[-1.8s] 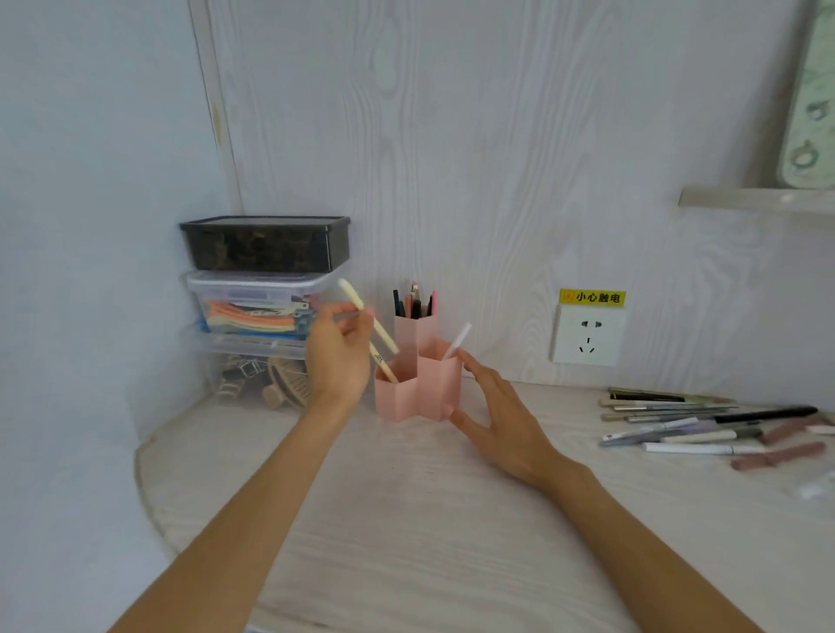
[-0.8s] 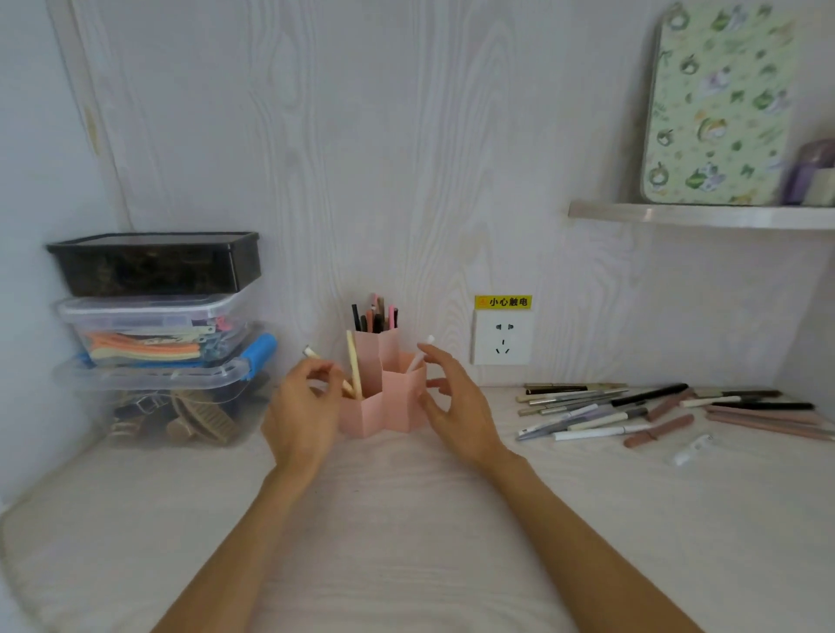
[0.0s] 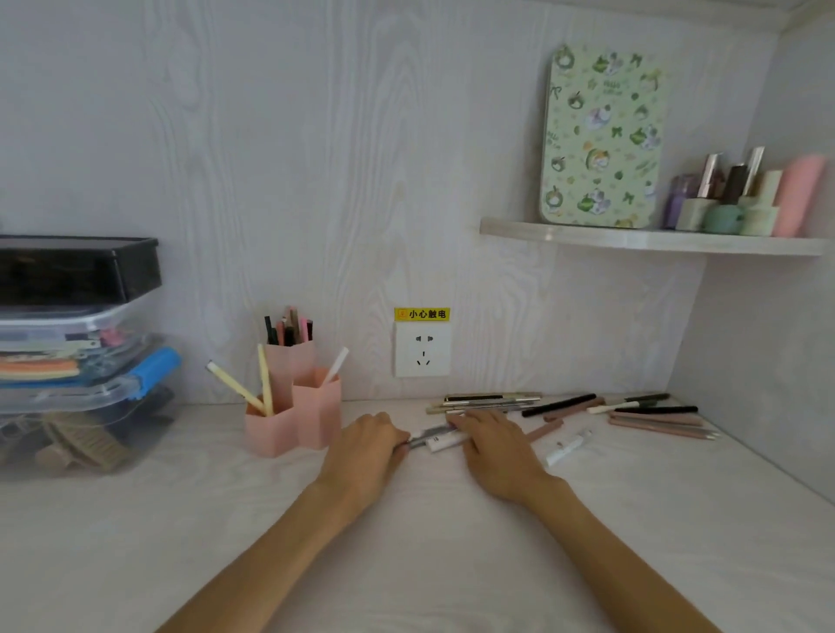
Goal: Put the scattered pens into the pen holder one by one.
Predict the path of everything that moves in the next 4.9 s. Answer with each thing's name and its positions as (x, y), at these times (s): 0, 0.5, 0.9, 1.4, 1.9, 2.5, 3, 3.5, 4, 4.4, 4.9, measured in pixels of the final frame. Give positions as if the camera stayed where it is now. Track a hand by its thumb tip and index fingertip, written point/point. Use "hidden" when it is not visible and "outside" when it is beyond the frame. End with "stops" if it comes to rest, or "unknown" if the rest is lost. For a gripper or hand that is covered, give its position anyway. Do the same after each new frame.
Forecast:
slim white printed pen: (424, 436) (352, 410) (223, 318) (278, 317) (289, 341) stops
slim grey pencil: (420, 441) (367, 427) (362, 459) (362, 459) (364, 459) (270, 380) (246, 339) (275, 322) hidden hidden hidden
thin lavender makeup brush: hidden hidden (390, 422) (390, 422) (399, 429) (390, 428) (393, 428) (391, 428) (406, 413) (443, 374) (382, 328)
white pen with thin dark band: (450, 442) (411, 458) (459, 445) (459, 445) (459, 445) (459, 445) (459, 445) (459, 445) (459, 445) (432, 449) (324, 467)
cream pen with dark grey cap: (446, 440) (406, 448) (407, 449) (407, 449) (407, 449) (407, 449) (407, 449) (407, 449) (407, 449) (429, 441) (308, 461)
left hand: (406, 438)/(409, 441) (337, 402)/(335, 388) (195, 316)/(160, 308) (272, 316)/(272, 297) (331, 481)/(319, 466) (196, 364)/(200, 356) (199, 295)/(194, 283) (268, 318)/(265, 317) (380, 478)/(364, 440) (417, 444)/(418, 431) (294, 472)/(286, 451)
right hand: (467, 434)/(448, 412) (412, 423)/(399, 408) (411, 423)/(396, 410) (411, 422)/(395, 409) (402, 427)/(393, 416) (376, 426)/(373, 423) (376, 429)/(374, 425) (374, 425)/(369, 423) (380, 407)/(374, 405) (460, 353)/(463, 345) (409, 309)/(426, 285)

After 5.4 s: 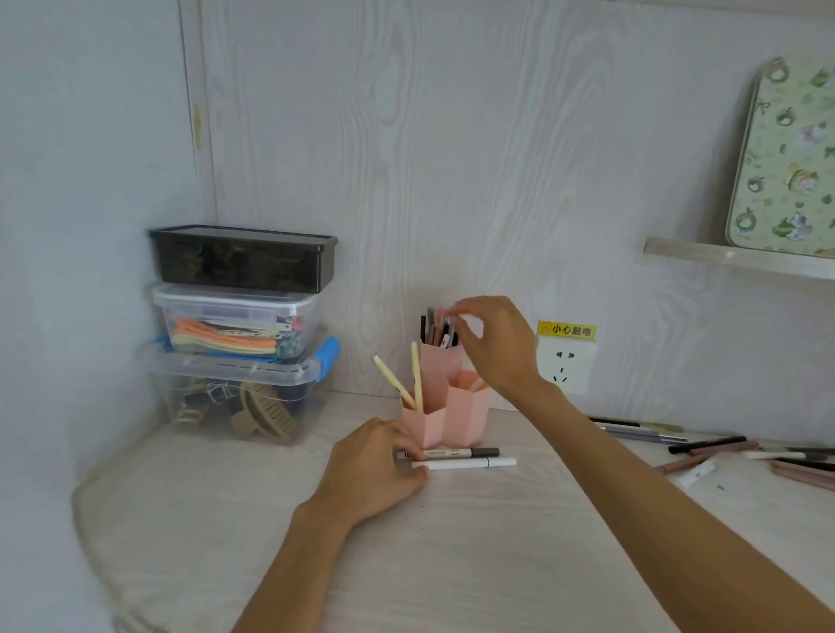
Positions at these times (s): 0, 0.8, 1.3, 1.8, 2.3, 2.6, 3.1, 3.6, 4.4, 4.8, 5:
white pen with thin dark band: (463, 463) (422, 406) (472, 365) stops
cream pen with dark grey cap: (447, 454) (448, 454) (458, 453) (501, 426) (487, 362) (455, 367) (466, 367) stops
slim silver-grey pencil: hidden (631, 436) (631, 436) (631, 436) (631, 436) (631, 436) (631, 436) (597, 441) (533, 423) (481, 301) (471, 318)
slim dark grey pencil with silver band: hidden (636, 431) (636, 431) (636, 431) (636, 431) (636, 431) (636, 431) (610, 443) (544, 446) stops
slim taupe pencil: hidden hidden hidden hidden hidden hidden hidden (610, 431) (520, 442) stops
left hand: (431, 464)/(431, 454) (395, 377)/(387, 359) (475, 361)/(475, 342) (416, 411)/(392, 395) (425, 428)/(408, 405) (420, 431)/(412, 421) (469, 446)/(468, 439) (573, 440)/(578, 418) (509, 416)/(510, 406) (445, 272)/(427, 267) (466, 278)/(446, 278)
right hand: (456, 315)/(447, 306) (487, 454)/(482, 449) (489, 449)/(482, 441) (541, 397)/(532, 389) (489, 338)/(499, 338) (469, 351)/(463, 348) (651, 427)/(642, 410) (617, 442)/(603, 424) (530, 449)/(525, 439) stops

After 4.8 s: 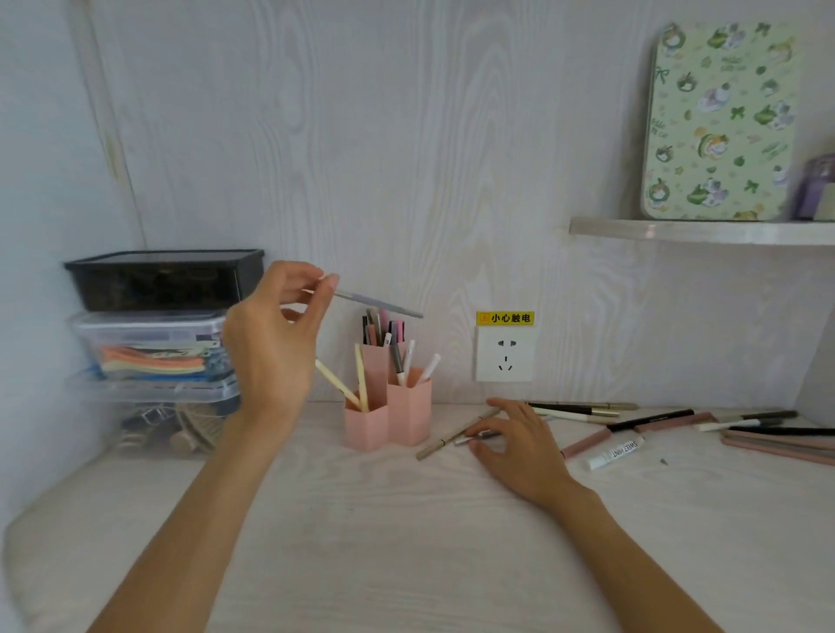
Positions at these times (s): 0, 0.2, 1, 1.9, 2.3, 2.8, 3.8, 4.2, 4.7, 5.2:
slim silver-grey pencil: (372, 301) (367, 319) (392, 328) hidden hidden hidden hidden hidden hidden hidden
slim dark grey pencil with silver band: (480, 436) (480, 436) (484, 438) (555, 378) (416, 281) (381, 329) hidden hidden hidden hidden
slim taupe pencil: (457, 435) (457, 435) (457, 435) (480, 420) (454, 434) (449, 431) (347, 279) (366, 320) hidden hidden
slim cream pencil: (571, 415) (571, 415) (571, 415) (571, 415) hidden hidden (535, 417) (503, 426) (508, 408) (553, 370)
dusty pink pen with metallic band: (586, 442) (586, 442) (586, 442) (586, 442) (586, 442) (586, 442) (586, 442) (586, 442) (586, 442) (550, 451)
left hand: (334, 276)/(320, 273) (360, 279)/(345, 281) (388, 322)/(390, 331) (498, 457)/(488, 447) (422, 453)/(414, 452) (419, 442)/(418, 439) (297, 253)/(295, 248) (363, 292)/(362, 294) (418, 372)/(418, 358) (525, 455)/(520, 450)
right hand: (471, 439)/(467, 430) (470, 439)/(465, 430) (469, 436)/(462, 429) (594, 354)/(607, 332) (451, 255)/(457, 240) (379, 308)/(384, 319) (515, 423)/(503, 407) (480, 430)/(473, 418) (483, 405)/(476, 400) (586, 361)/(589, 360)

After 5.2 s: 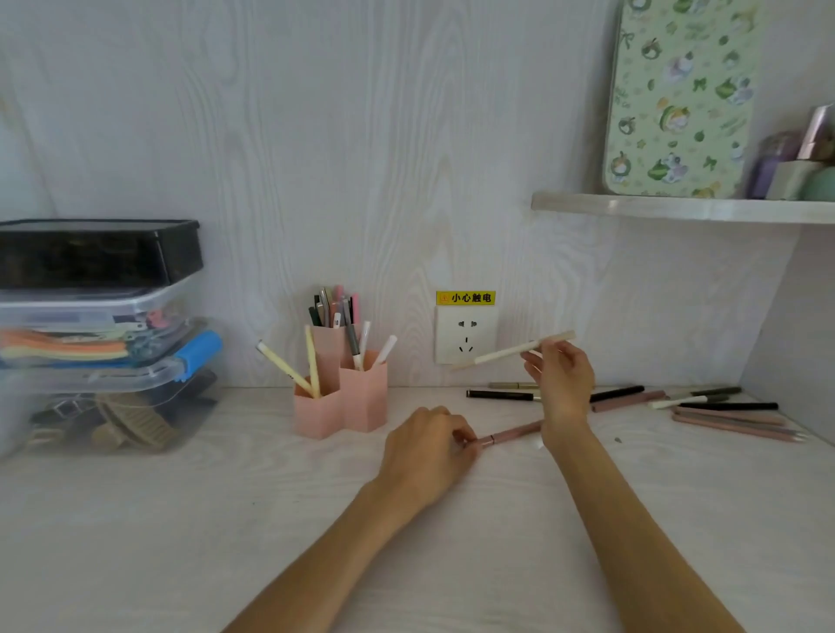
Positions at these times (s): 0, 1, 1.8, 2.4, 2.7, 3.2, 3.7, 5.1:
slim cream pencil: (511, 351) (309, 294) hidden hidden hidden hidden hidden hidden
dusty pink pen with metallic band: (506, 435) (295, 435) (274, 355) (313, 364) (305, 362) (305, 362) (305, 362) hidden
short white tube with label: hidden hidden hidden (479, 429) (477, 417) (475, 365) (387, 309) (317, 374)
left hand: (482, 439)/(478, 433) (278, 425)/(281, 410) (258, 315)/(257, 298) (307, 357)/(293, 324) (284, 375)/(262, 323) (318, 386)/(277, 375) (349, 411)/(311, 398) (339, 386)/(238, 343)
right hand: (545, 342)/(548, 341) (330, 266)/(332, 269) (474, 390)/(454, 374) (490, 427)/(473, 414) (483, 418)/(477, 400) (479, 393)/(476, 386) (377, 313)/(392, 309) (397, 381)/(397, 376)

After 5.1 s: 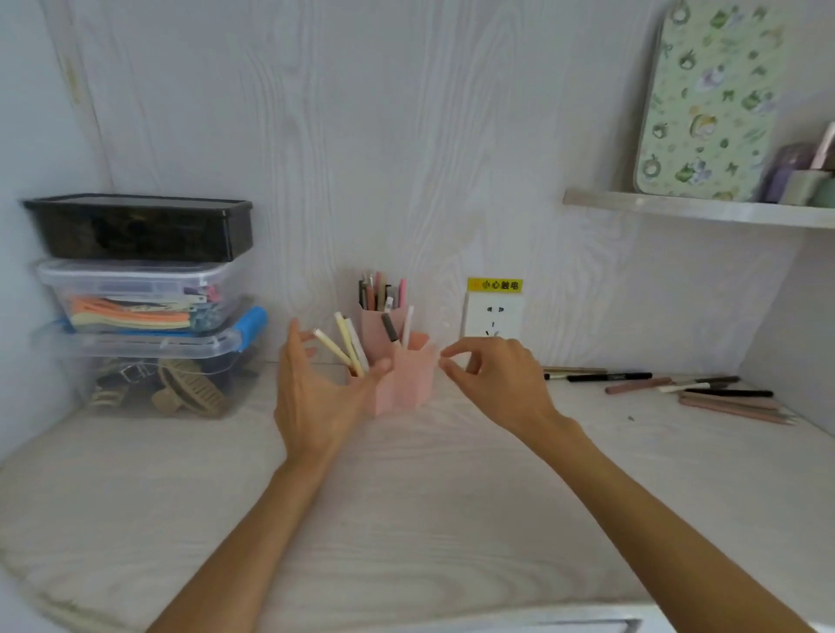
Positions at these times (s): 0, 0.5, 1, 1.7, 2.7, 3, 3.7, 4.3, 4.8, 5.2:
black and gold pen: (526, 377) (526, 377) (520, 391) (379, 287) (423, 336) stops
slim gold pencil: (568, 371) (568, 371) (564, 374) (492, 388) (516, 304) (427, 224) hidden hidden hidden hidden
black pen with white lettering: (609, 377) (609, 377) (636, 385) (629, 390) (629, 390) (629, 390) (629, 390) (629, 390) (591, 396) (488, 405)
dusty pink pen: (638, 385) (638, 385) (638, 385) (638, 385) (638, 385) (638, 385) (638, 385) (646, 391) (612, 399) (530, 411)
left hand: (388, 360)/(293, 318) (510, 378)/(522, 356) (506, 390)/(511, 378) (375, 270)/(350, 249) (402, 377)/(352, 360) (402, 391)/(368, 373) (401, 375)/(324, 330) (555, 412)/(556, 390) (578, 401)/(576, 396) (451, 398)/(454, 385)
right hand: (442, 356)/(439, 353) (615, 389)/(613, 367) (570, 387)/(555, 371) (492, 391)/(475, 374) (526, 293)/(527, 287) (457, 210)/(491, 157) (461, 317)/(457, 293) (642, 407)/(632, 374) (627, 409)/(597, 390) (544, 408)/(519, 412)

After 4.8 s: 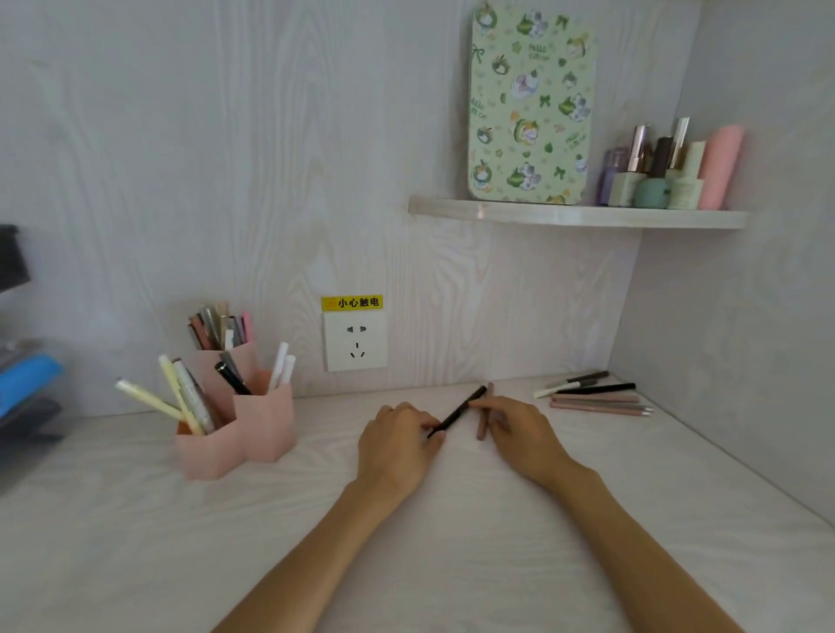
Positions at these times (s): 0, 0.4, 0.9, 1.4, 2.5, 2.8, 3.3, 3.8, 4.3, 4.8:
black pen with white lettering: (457, 412) (325, 444) (156, 363) (246, 376) (298, 347) stops
dusty pink pen: (485, 411) (393, 438) (329, 436) (326, 441) (280, 351) (302, 343) (304, 362) stops
bunch of pink and grey pencils: (600, 407) (600, 407) (600, 407) (600, 407) (600, 407) (600, 407) (600, 407) (600, 407) (576, 408) (502, 430)
left hand: (441, 421)/(443, 414) (275, 443)/(283, 426) (94, 337)/(78, 312) (257, 366)/(263, 349) (239, 443)/(212, 410) (237, 441)/(210, 407) (228, 445)/(195, 440) (425, 436)/(430, 425) (549, 400)/(552, 387) (478, 423)/(484, 417)
right hand: (497, 421)/(469, 404) (405, 434)/(378, 442) (329, 433)/(320, 429) (325, 434)/(314, 427) (293, 332)/(299, 296) (305, 323)/(310, 294) (295, 378)/(296, 335) (535, 415)/(521, 402) (613, 418)/(595, 390) (528, 425)/(512, 410)

